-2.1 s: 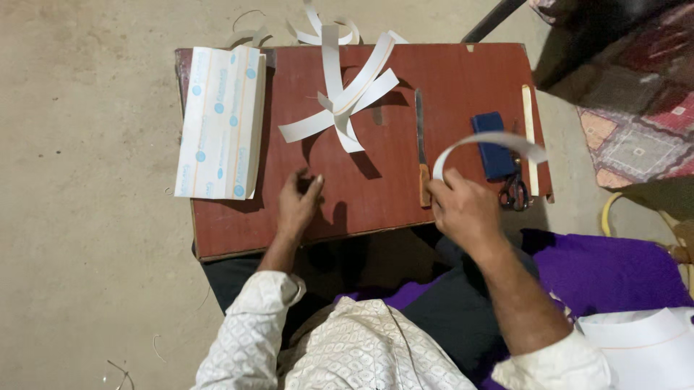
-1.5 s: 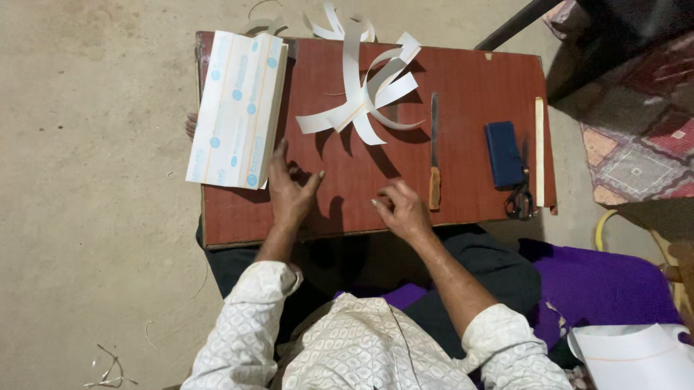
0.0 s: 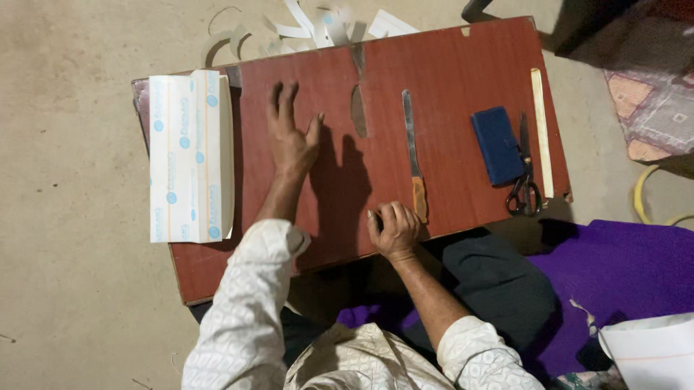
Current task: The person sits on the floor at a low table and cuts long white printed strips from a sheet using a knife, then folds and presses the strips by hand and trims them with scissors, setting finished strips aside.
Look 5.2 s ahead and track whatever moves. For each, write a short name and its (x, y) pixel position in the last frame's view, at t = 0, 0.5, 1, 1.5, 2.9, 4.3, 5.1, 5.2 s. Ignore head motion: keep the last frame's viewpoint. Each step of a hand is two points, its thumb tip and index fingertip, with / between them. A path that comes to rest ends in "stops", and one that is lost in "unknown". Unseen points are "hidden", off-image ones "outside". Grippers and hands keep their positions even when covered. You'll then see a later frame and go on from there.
folded white sheet with blue print: (191, 157) (191, 157) (192, 155) (299, 178) (322, 181) (326, 175) stops
knife with wooden handle: (413, 158) (413, 158) (413, 158) (413, 158) (413, 158) (404, 188) (393, 204) (393, 205)
left hand: (319, 117)/(294, 84) (235, 190)/(178, 173) (247, 188)/(187, 155) (306, 213)/(275, 184) (323, 221)/(315, 164) (335, 220)/(320, 159) (326, 205)/(317, 149) (324, 204)/(317, 149)
right hand: (371, 211)/(381, 209) (372, 203)/(382, 200) (382, 224)/(390, 214) (386, 225)/(390, 217) (360, 230)/(360, 220) (387, 179)/(378, 164) (350, 197)/(343, 198) (350, 201)/(344, 201)

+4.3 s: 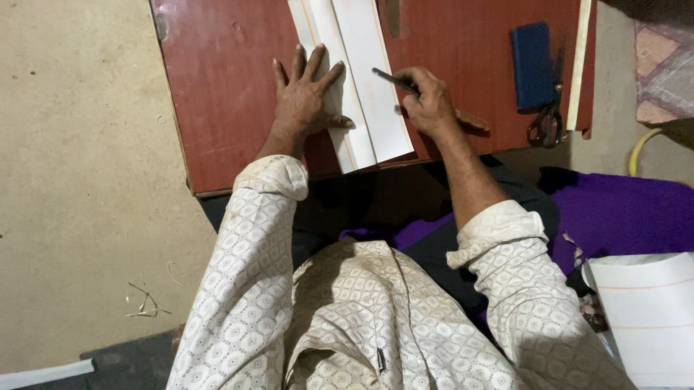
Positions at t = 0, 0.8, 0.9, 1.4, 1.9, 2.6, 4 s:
knife with wooden handle: (430, 100) (417, 116) (418, 117) (429, 142) (429, 119) (415, 54) (462, 65)
left hand: (351, 133)/(342, 63) (343, 116)/(339, 52) (340, 115)/(339, 51) (336, 110)/(339, 51) (339, 118)/(342, 77) (344, 128)/(338, 88) (338, 119)/(336, 79)
right hand: (411, 93)/(403, 76) (369, 109)/(362, 110) (369, 113)/(363, 113) (381, 167)/(372, 161) (371, 135)/(376, 130) (352, 65)/(358, 59) (387, 149)/(396, 127)

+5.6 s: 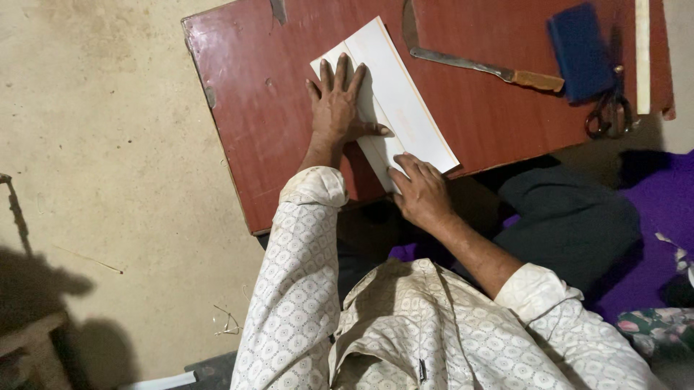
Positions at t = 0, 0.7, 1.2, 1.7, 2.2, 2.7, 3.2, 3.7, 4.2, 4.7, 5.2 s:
folded white sheet with blue print: (382, 108) (396, 115) (420, 106) (348, 108) (355, 117) (366, 104) (360, 97) (342, 105) (346, 108) (350, 112) (356, 110)
left hand: (386, 139)/(359, 63) (365, 182)/(363, 120) (403, 155)/(405, 144) (370, 157)/(359, 137) (380, 175)/(373, 154) (375, 164)/(351, 117) (361, 142)/(356, 111) (325, 114)/(316, 96) (365, 119)/(336, 69) (363, 126)/(335, 67) (360, 126)/(333, 69)
right hand: (399, 194)/(392, 170) (455, 171)/(450, 163) (568, 120)/(588, 91) (441, 225)/(436, 200) (434, 197)/(432, 180) (417, 156)/(424, 140) (419, 144)/(418, 116) (394, 177)/(375, 165) (379, 189)/(373, 165) (378, 143)/(375, 129) (347, 81)/(334, 62)

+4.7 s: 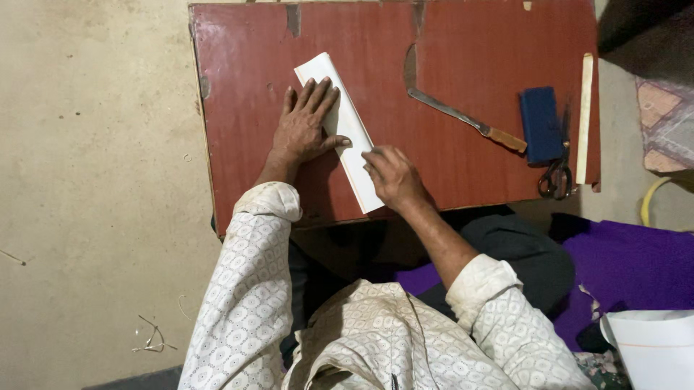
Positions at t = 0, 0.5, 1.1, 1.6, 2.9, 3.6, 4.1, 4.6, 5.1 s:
right hand: (365, 166)/(365, 153) (345, 103)/(337, 83) (351, 96)/(338, 77) (348, 96)/(332, 69) stops

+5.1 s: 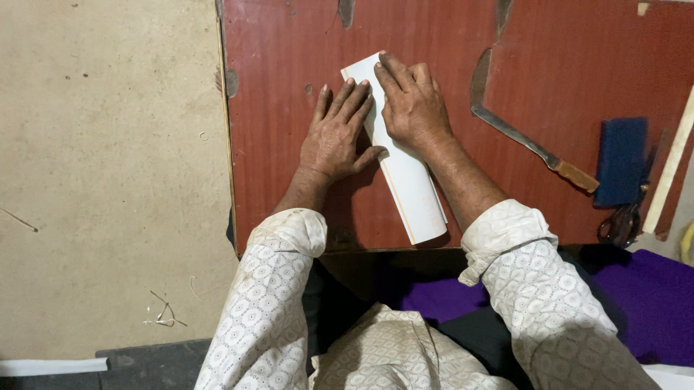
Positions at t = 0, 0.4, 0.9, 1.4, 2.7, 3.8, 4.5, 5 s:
folded white sheet with blue print: (396, 147) (394, 148) (394, 147) (393, 148) (389, 152) (385, 143) (370, 129) (377, 137)
left hand: (388, 154)/(367, 96) (387, 152)/(367, 95) (388, 155)/(366, 93) (383, 152)/(364, 91) (373, 143)/(359, 88) (372, 141)/(357, 85) (353, 134)/(368, 106) (392, 185)/(366, 106)
right hand: (392, 98)/(381, 67) (389, 95)/(379, 66) (387, 96)/(388, 90) (392, 107)/(390, 97) (401, 155)/(405, 150) (425, 219)/(426, 214) (425, 233)/(429, 228) (424, 236)/(429, 233)

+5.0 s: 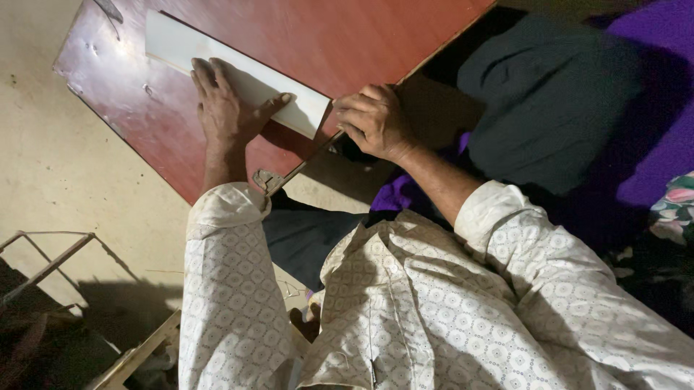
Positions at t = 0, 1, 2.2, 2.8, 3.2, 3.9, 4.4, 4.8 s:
folded white sheet with blue print: (239, 75) (245, 58) (258, 57) (267, 63) (269, 63) (266, 51) (270, 59) (270, 59)
knife with wooden handle: hidden outside (343, 48) outside outside outside (349, 35) (374, 57)
left hand: (290, 102)/(209, 58) (298, 102)/(255, 49) (307, 98)/(268, 52) (310, 104)/(280, 62) (310, 103)/(282, 63) (282, 76)/(269, 50) (279, 75)/(268, 52) (277, 71)/(268, 50)
right hand: (341, 125)/(343, 119) outside (326, 77)/(320, 76) (263, 3)/outside outside (287, 34)/(288, 36) (344, 96)/(333, 100) (359, 119)/(354, 122)

